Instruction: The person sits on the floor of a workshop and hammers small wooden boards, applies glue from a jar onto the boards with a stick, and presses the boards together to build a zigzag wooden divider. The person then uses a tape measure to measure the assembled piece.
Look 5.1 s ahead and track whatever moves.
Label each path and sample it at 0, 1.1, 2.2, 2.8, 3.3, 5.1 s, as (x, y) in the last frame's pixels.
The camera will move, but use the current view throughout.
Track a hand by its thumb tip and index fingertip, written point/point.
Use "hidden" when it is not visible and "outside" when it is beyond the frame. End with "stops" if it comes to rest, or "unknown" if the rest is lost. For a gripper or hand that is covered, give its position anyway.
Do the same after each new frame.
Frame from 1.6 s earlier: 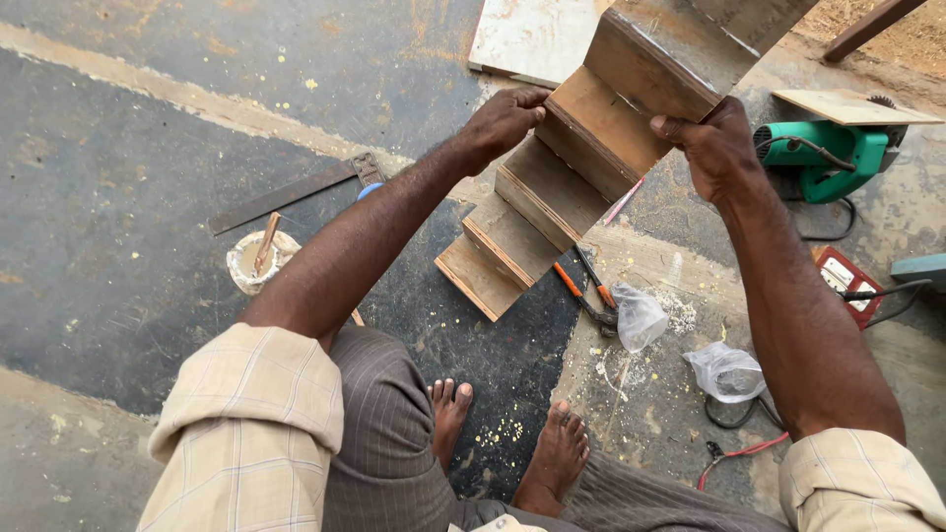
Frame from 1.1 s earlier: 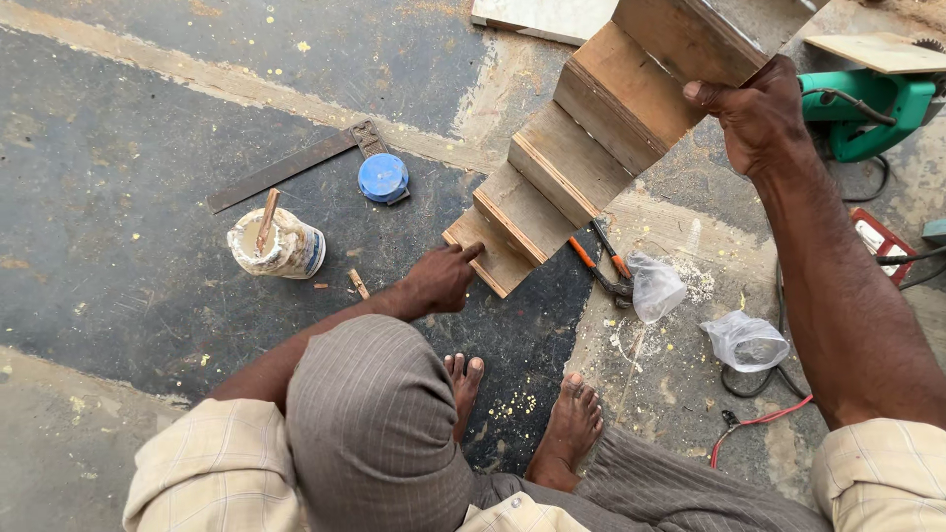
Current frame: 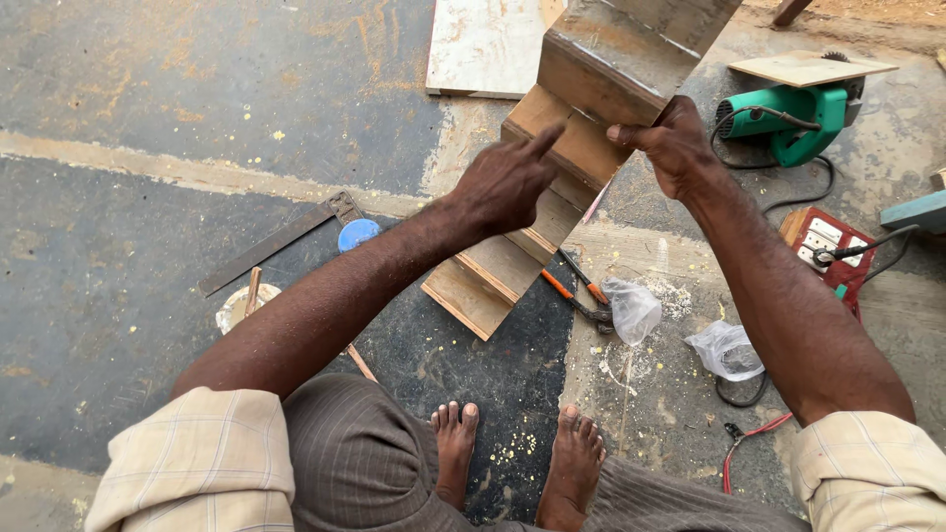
zigzag wooden divider: (573, 145) (567, 143) (621, 165) (548, 166) (374, 157) (368, 140)
left hand: (525, 182)/(525, 189) (555, 30)/(546, 5) (502, 253)/(494, 253) (431, 173)/(410, 172) (285, 170)/(268, 161) outside
right hand: (611, 138)/(612, 107) (608, 138)/(609, 113) (738, 149)/(706, 109) (663, 189)/(650, 170) (467, 163)/(465, 165) outside

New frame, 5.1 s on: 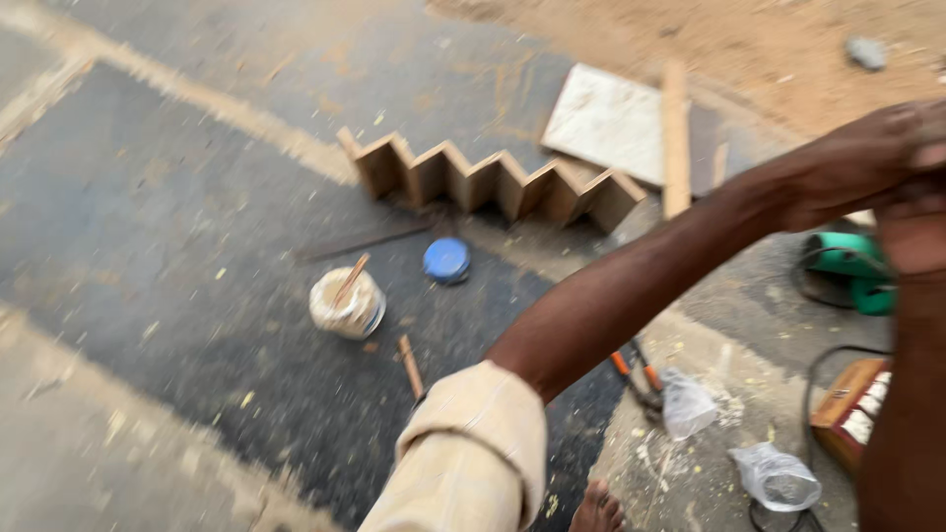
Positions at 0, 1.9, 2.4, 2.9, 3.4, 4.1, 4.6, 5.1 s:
round blue jar lid: (446, 260) (446, 260) (446, 260) (446, 260) (446, 260) (414, 266) (390, 299) (402, 316)
metal try square: (377, 239) (377, 239) (377, 239) (377, 239) (377, 239) (368, 229) (349, 244) (350, 251)

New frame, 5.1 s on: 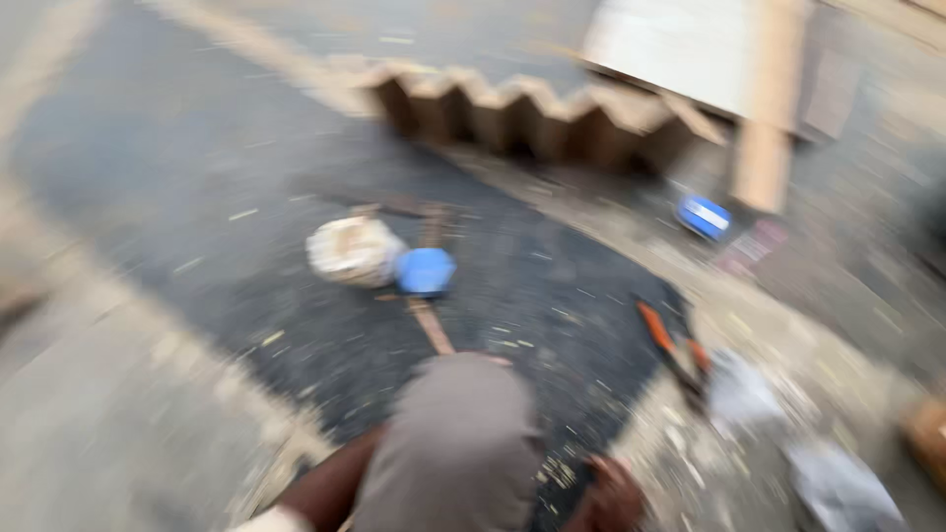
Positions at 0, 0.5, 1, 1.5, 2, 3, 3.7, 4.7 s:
blue and white tape measure: (704, 217) (704, 217) (704, 217) (704, 217) (704, 217) (602, 294) (693, 399) (518, 269)
left hand: (489, 370)/(484, 378) (523, 298)/(523, 305) (541, 312)/(544, 319) (567, 366)/(573, 376) (567, 370)/(578, 384) (580, 292)/(589, 303) (465, 191)/(472, 202) (504, 402)/(493, 370)
right hand: (580, 441)/(586, 452) (556, 255)/(551, 270) (563, 266)/(554, 281) (592, 335)/(562, 363) (589, 346)/(569, 375) (591, 322)/(624, 297) (692, 373)/(685, 380) (519, 245)/(514, 258)

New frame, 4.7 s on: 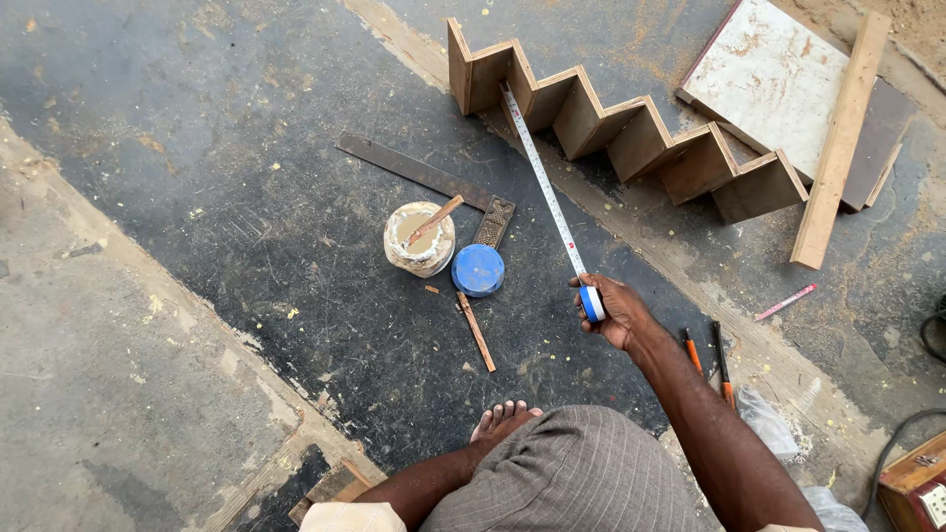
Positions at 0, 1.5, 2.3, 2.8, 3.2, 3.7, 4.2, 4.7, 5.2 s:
blue and white tape measure: (591, 303) (513, 195) (388, 157) (386, 148) (384, 140) (601, 325) (629, 261) (620, 267) (521, 147)
left hand: (528, 423)/(531, 393) (538, 166)/(532, 184) (401, 155)/(394, 154) (400, 143)/(392, 143) (402, 136)/(396, 138) (602, 298)/(606, 301) (623, 243)/(627, 245) (615, 244)/(616, 242) (542, 148)/(530, 147)
right hand: (585, 274)/(574, 284) (649, 329)/(639, 318) (698, 458)/(695, 455) (699, 466)/(692, 462) (697, 468)/(691, 465) (691, 455)/(685, 449) (697, 468)/(690, 464) (697, 468)/(689, 463) (691, 472)/(680, 466)

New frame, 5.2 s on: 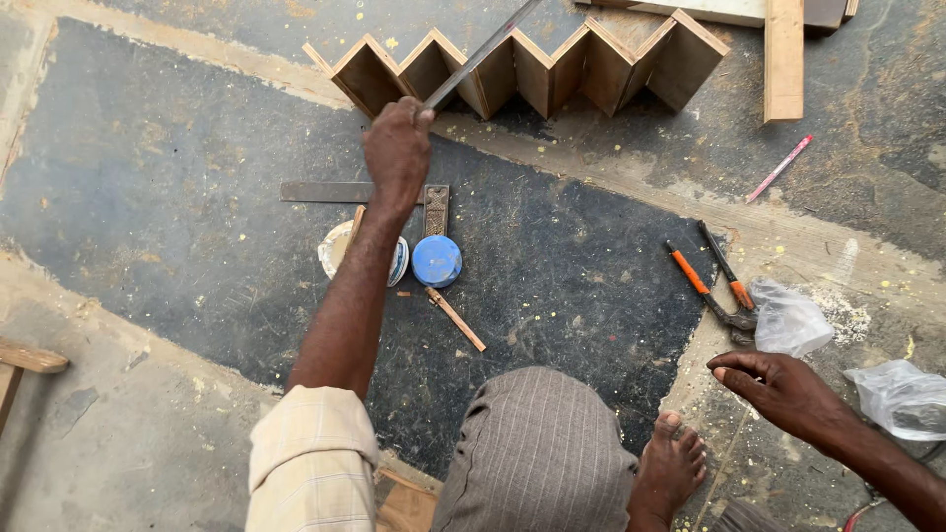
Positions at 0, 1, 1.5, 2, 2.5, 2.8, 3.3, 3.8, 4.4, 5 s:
blue and white tape measure: (411, 118) (404, 130) (596, 196) (620, 152) (628, 198) (537, 181) (487, 135) (574, 214) (682, 153) (617, 205)
left hand: (428, 110)/(420, 114) (417, 123)/(411, 134) (578, 174)/(588, 173) (602, 134)/(604, 136) (614, 168)/(624, 175) (543, 169)/(534, 175) (496, 128)/(491, 132) (564, 188)/(564, 191) (660, 137)/(663, 138) (618, 170)/(615, 181)

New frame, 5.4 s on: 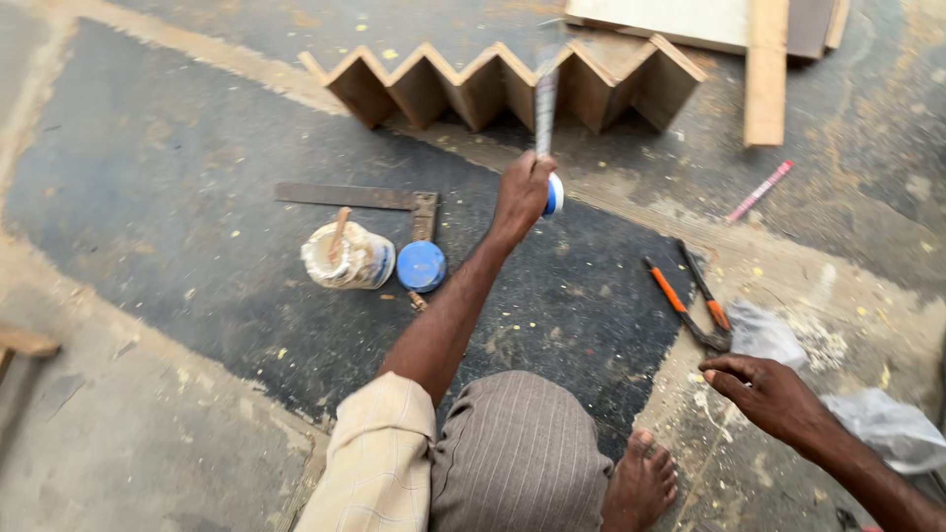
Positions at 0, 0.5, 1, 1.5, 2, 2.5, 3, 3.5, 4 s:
blue and white tape measure: (550, 195) (428, 167) (477, 214) (481, 203) (521, 226) (556, 235) (610, 240) (681, 193) (688, 201)
left hand: (544, 159)/(545, 168) (409, 143)/(415, 148) (465, 189)/(476, 193) (471, 180)/(481, 184) (517, 199)/(526, 207) (561, 209)/(564, 217) (618, 216)/(613, 223) (689, 163)/(680, 172) (700, 172)/(687, 179)

